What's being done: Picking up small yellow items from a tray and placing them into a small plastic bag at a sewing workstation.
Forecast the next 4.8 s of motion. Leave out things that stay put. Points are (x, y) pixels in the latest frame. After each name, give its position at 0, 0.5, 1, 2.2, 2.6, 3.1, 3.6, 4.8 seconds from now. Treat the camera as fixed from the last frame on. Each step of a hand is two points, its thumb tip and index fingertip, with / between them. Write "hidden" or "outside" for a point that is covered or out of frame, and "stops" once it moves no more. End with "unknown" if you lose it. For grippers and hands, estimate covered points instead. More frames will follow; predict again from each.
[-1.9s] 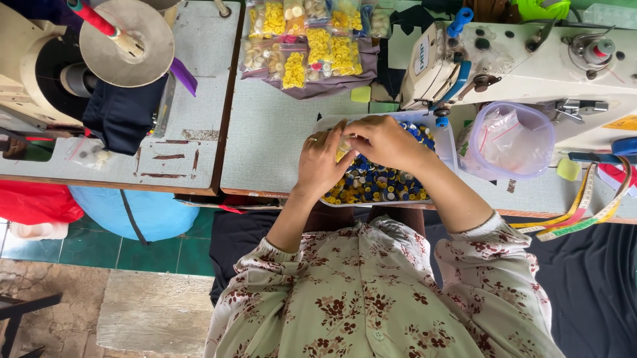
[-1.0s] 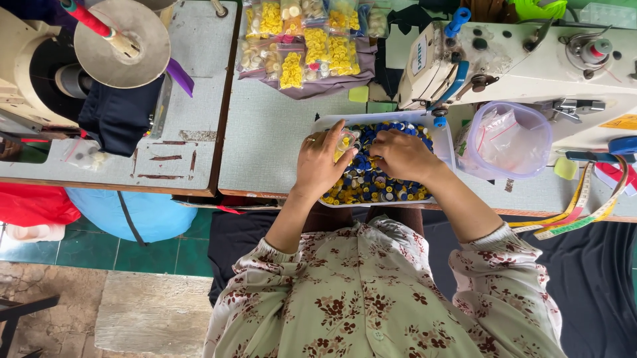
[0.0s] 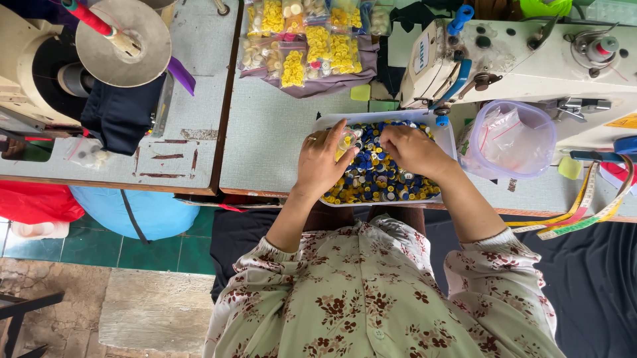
right hand: (387, 145)/(385, 146) (381, 152)/(380, 149) (379, 140)/(376, 141) (377, 160)/(373, 159) (365, 135)/(360, 134) (424, 181)/(419, 188) (379, 150)/(358, 144) (385, 153)/(380, 149)

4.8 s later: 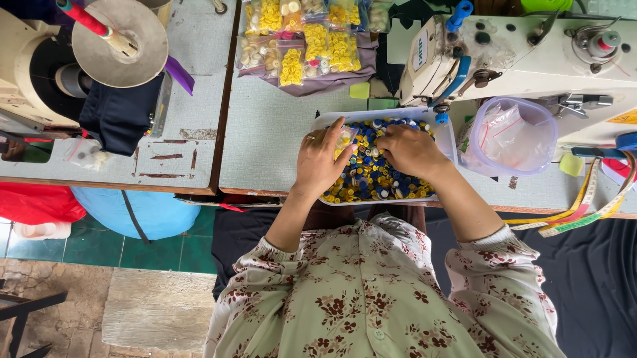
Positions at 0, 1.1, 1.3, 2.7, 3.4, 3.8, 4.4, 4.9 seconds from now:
right hand: (386, 151)/(380, 147) (382, 126)/(378, 124) (382, 124)/(376, 124) (374, 135)/(363, 136) (360, 131)/(355, 130) (367, 125)/(356, 122) (357, 146)/(354, 145) (373, 136)/(365, 141)

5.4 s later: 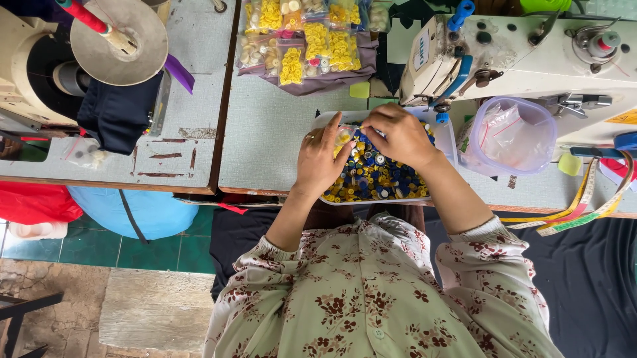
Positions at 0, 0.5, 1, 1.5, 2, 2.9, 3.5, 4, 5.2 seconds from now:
right hand: (365, 126)/(362, 127) (368, 140)/(360, 143) (362, 145)/(359, 147) (366, 150)/(360, 155) (365, 163)/(361, 161) (368, 163)/(365, 160) (369, 163)/(364, 164) (365, 142)/(363, 143) (364, 154)/(363, 157)

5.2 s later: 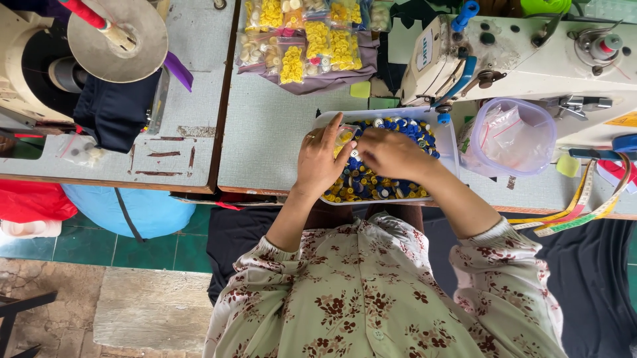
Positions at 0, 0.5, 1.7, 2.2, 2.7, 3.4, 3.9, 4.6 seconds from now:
right hand: (364, 155)/(363, 157) (372, 138)/(368, 141) (370, 171)/(367, 171) (371, 137)/(364, 140) (374, 178)/(364, 180) (367, 177)/(359, 175) (376, 176)/(371, 182) (372, 168)/(368, 167)

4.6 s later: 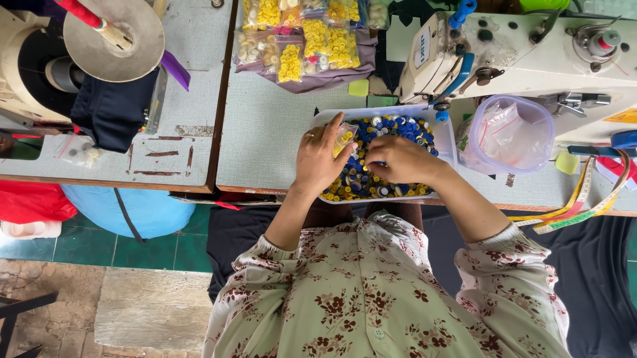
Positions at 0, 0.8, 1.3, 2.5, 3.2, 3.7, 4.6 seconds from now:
right hand: (370, 166)/(366, 166) (351, 132)/(352, 131) (399, 140)/(391, 145) (379, 153)/(375, 151) (399, 146)/(391, 143) (400, 147)/(393, 150) (407, 151)/(404, 151)

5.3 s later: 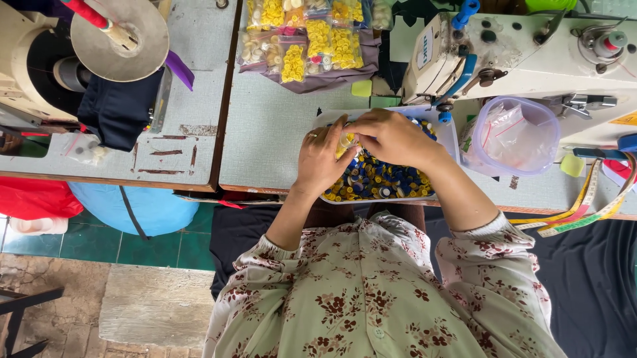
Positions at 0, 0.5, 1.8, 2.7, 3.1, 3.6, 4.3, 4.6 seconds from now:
right hand: (359, 132)/(345, 134) (373, 149)/(367, 142) (360, 132)/(358, 129) (379, 146)/(378, 140) (386, 133)/(381, 128) (385, 127)/(377, 122) (392, 147)/(384, 150) (386, 142)/(377, 141)

